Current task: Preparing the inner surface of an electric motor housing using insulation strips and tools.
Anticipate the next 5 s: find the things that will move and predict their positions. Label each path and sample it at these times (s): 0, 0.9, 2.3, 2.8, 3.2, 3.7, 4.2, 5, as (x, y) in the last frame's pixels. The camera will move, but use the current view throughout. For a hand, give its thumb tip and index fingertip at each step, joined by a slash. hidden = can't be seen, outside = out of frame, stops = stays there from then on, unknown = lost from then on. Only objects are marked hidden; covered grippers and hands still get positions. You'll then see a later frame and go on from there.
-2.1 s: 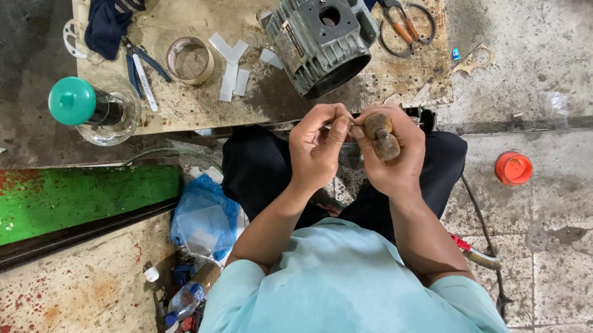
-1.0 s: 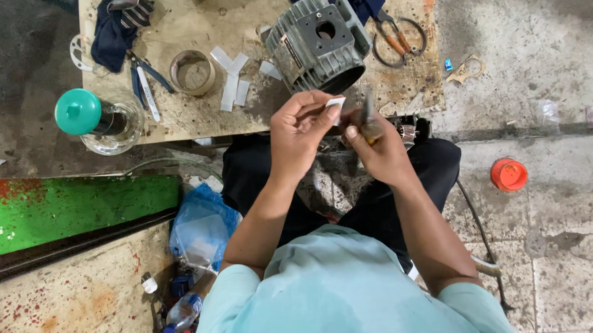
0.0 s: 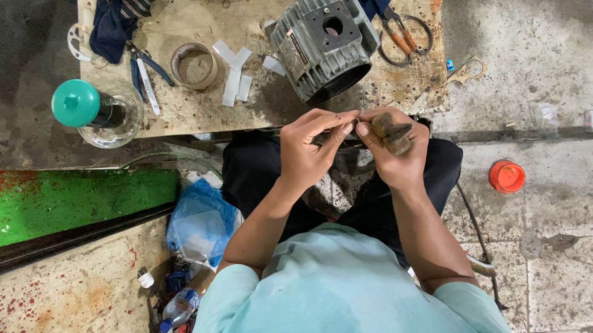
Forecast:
yellow-handled pliers: (391, 133) (389, 136) (373, 133) (365, 131) (379, 74) (382, 63) stops
white insulation strip: (356, 121) hidden (355, 112) (344, 113) (345, 113) (354, 123) (352, 128) (357, 127)
left hand: (352, 123)/(355, 113) (350, 120)/(354, 111) (353, 115)/(352, 101) (342, 114)/(342, 99) (339, 118)/(341, 95) (337, 129)/(348, 115) (354, 137)/(349, 123) (348, 135)/(353, 126)
right hand: (358, 126)/(363, 125) (360, 126)/(367, 135) (356, 148)/(351, 135) (345, 139)/(351, 117) (373, 96)/(389, 57) (366, 122)/(368, 120) (357, 124)/(363, 121) (360, 123)/(355, 123)

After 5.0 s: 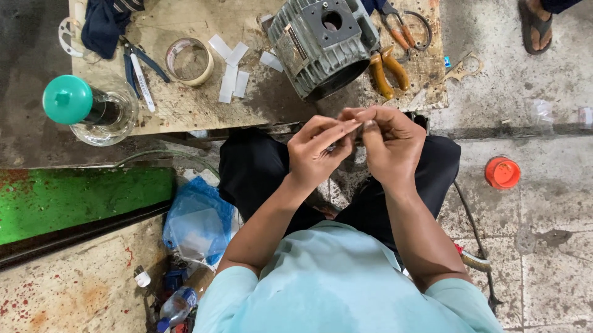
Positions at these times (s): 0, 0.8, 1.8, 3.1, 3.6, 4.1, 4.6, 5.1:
white insulation strip: (357, 123) (358, 111) (357, 105) (385, 103) (324, 88) hidden hidden hidden
left hand: (347, 131)/(353, 122) (358, 123)/(357, 111) (353, 115)/(351, 99) (395, 25)/outside (347, 7)/outside (337, 4)/outside (329, 3)/outside (327, 4)/outside
right hand: (360, 119)/(356, 118) (362, 114)/(368, 109) (368, 109)/(374, 100) (384, 114)/(393, 100) (328, 95)/(330, 82) (314, 85)/(315, 74) (314, 88)/(321, 72) (315, 88)/(321, 73)

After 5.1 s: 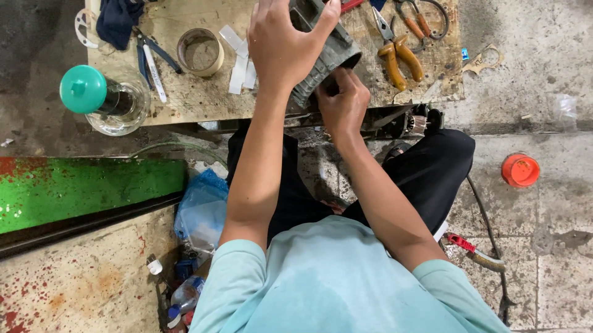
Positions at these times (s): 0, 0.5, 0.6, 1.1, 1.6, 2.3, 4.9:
gray finned motor housing: (323, 44) (323, 49) (322, 50) (320, 51) (321, 50) (317, 50) (300, 51)
left hand: (333, 5)/outside (340, 9)/outside (342, 9)/outside (341, 13)/(315, 0) (342, 11)/(315, 1) (334, 14)/(314, 11) unknown
right hand: (322, 88)/(329, 73) (322, 94)/(325, 91) (324, 94)/(326, 88) (320, 97)/(327, 86) (325, 86)/(329, 79) (318, 80)/(328, 78) (293, 117)/(295, 97)

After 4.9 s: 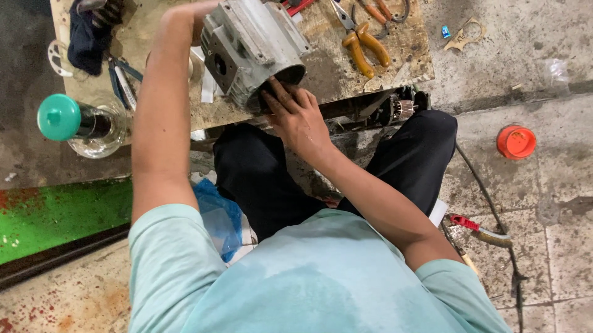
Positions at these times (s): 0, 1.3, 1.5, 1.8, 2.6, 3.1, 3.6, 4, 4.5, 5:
yellow-handled pliers: (357, 36) (353, 53) (355, 59) (388, 40) (400, 93) (336, 136) (321, 144) (355, 137) (345, 128) (355, 120)
gray finned motor housing: (254, 51) (264, 45) stops
white insulation strip: hidden hidden hidden hidden (201, 79) (251, 110) (289, 157) (308, 136) (309, 131) (316, 123)
right hand: (266, 117)/(265, 97) (349, 66)/(357, 44) (345, 65)/(359, 34) (388, 54)/(397, 28) (376, 91)/(379, 72) (311, 131)/(311, 129) (288, 154)/(306, 149) (318, 115)/(327, 130) (314, 118)/(323, 131) (332, 107)/(333, 111)

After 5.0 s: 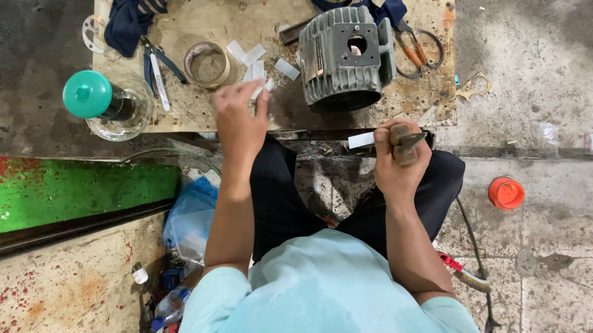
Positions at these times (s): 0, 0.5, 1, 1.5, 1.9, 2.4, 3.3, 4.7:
yellow-handled pliers: (404, 143) (385, 152) (388, 154) (383, 157) (385, 148) (388, 149) (384, 152) (382, 161)
white insulation strip: (361, 140) (353, 147) (350, 150) (351, 145) (354, 141) (358, 135) (357, 139) hidden
left hand: (264, 91)/(260, 81) (349, 150)/(349, 139) (343, 145)/(346, 136) (350, 147)/(351, 142) (350, 140)/(352, 135) (353, 135)/(353, 131) (358, 138)/(346, 147) (352, 144)/(354, 144)
right hand: (382, 127)/(381, 131) (360, 137)/(364, 138) (355, 150)/(351, 148) (354, 147)/(356, 145) (360, 136)/(360, 133) (360, 138)/(362, 136) (362, 135)/(364, 138) (359, 153)/(358, 147)

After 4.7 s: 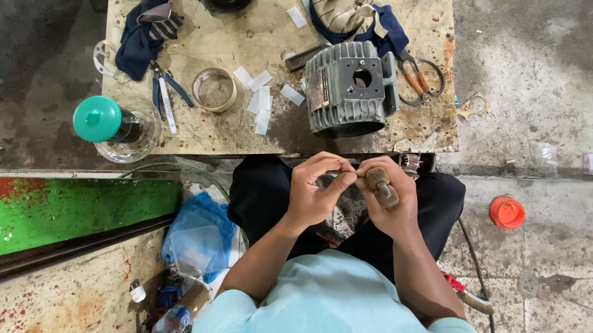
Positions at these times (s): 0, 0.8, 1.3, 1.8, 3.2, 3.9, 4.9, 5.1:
yellow-handled pliers: (382, 187) (374, 190) (385, 176) (372, 179) (374, 176) (402, 169) (402, 178) (403, 178)
white insulation strip: hidden hidden (356, 165) (350, 156) (337, 165) (361, 159) (365, 160) (370, 158)
left hand: (353, 171)/(354, 171) (352, 169)/(356, 175) (352, 169)/(355, 162) (356, 160)/(355, 147) (337, 170)/(330, 155) (352, 155)/(357, 147) (361, 159)/(364, 157) (364, 160)/(370, 155)
right hand: (359, 178)/(358, 173) (359, 180)/(358, 176) (360, 173)/(361, 178) (358, 187)/(347, 173) (346, 171)/(345, 177) (368, 161)/(371, 168) (366, 151)/(370, 161) (375, 149)/(376, 156)

